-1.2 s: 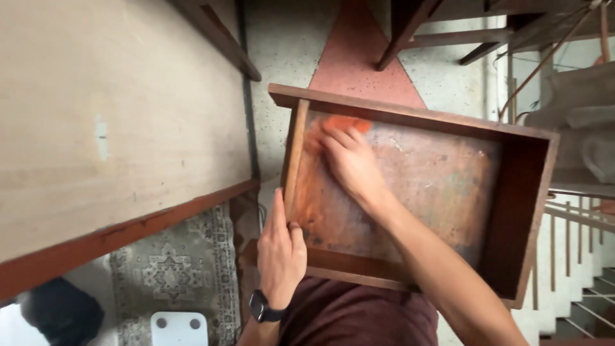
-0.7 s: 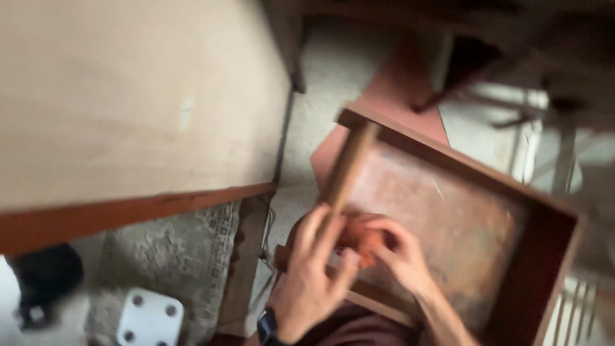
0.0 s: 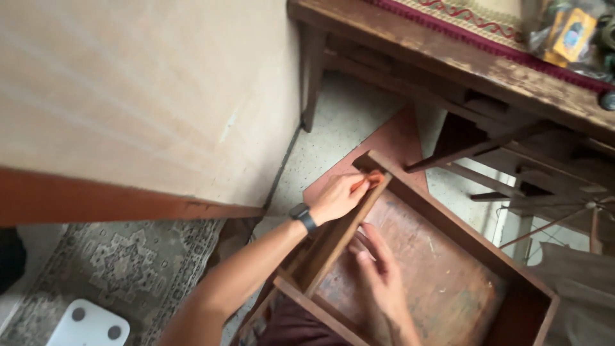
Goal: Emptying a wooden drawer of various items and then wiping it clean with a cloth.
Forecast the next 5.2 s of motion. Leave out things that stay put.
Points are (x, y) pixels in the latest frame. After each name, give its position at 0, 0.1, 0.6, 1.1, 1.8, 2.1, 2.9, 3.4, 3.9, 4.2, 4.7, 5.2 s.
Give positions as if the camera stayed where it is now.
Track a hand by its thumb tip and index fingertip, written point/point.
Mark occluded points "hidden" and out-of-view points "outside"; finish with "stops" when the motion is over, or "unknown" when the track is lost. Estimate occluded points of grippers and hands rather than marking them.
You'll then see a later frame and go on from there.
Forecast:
wooden drawer: (418, 269) (419, 269) (422, 275) (424, 280) (422, 275) (422, 277) (424, 282) (419, 282) (414, 282) (415, 281) (442, 301) (398, 279)
orange cloth: (371, 180) (365, 187) (359, 184) (352, 199) (298, 284) (351, 203) (292, 290) (283, 276) (271, 311) (219, 252) (393, 217) (334, 154)
left hand: (366, 184)/(375, 182) (363, 195)/(365, 197) (348, 195)/(360, 184) (342, 204)/(355, 198) (294, 285)/(284, 301) (348, 199)/(361, 196) (296, 298)/(275, 298) (289, 291)/(284, 281) (279, 314)/(283, 304) (231, 262)/(223, 265) (347, 266)/(337, 223) (319, 264)/(302, 223)
right hand: (365, 253)/(370, 226) (355, 260)/(363, 231) (343, 274)/(346, 242) (346, 275)/(347, 247) (339, 277)/(341, 241) (342, 277)/(345, 240) (339, 281)/(343, 242) (338, 278)/(344, 240) (344, 278)/(346, 242) (349, 273)/(350, 241) (387, 238)/(387, 216) (317, 165)/(326, 162)

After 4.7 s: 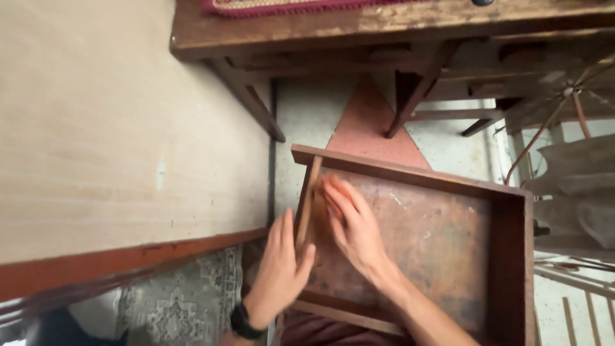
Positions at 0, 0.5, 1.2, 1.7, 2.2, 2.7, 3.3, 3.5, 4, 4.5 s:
wooden drawer: (408, 245) (388, 241) (420, 222) (380, 213) (387, 196) (389, 210) (383, 170) (381, 174) (358, 172) (367, 255)
orange cloth: (329, 187) (278, 153) (261, 145) (522, 198) (250, 167) outside (541, 172) (542, 188) (541, 203) (590, 228)
left hand: (312, 247)/(291, 213) (306, 256)/(283, 226) (311, 257)/(293, 211) (312, 228)/(300, 216) (319, 216)/(297, 185) (300, 211)/(281, 178) (303, 182)/(277, 136) (298, 188)/(273, 139) (275, 178)/(270, 175) (273, 209)/(279, 208)
right hand: (332, 208)/(321, 188) (265, 170)/(277, 163) (249, 174)/(254, 156) (529, 202)/(496, 171) (254, 228)/(248, 188) outside (529, 174)/(532, 174) (528, 186)/(531, 187) (537, 209)/(522, 196) (585, 246)/(580, 245)

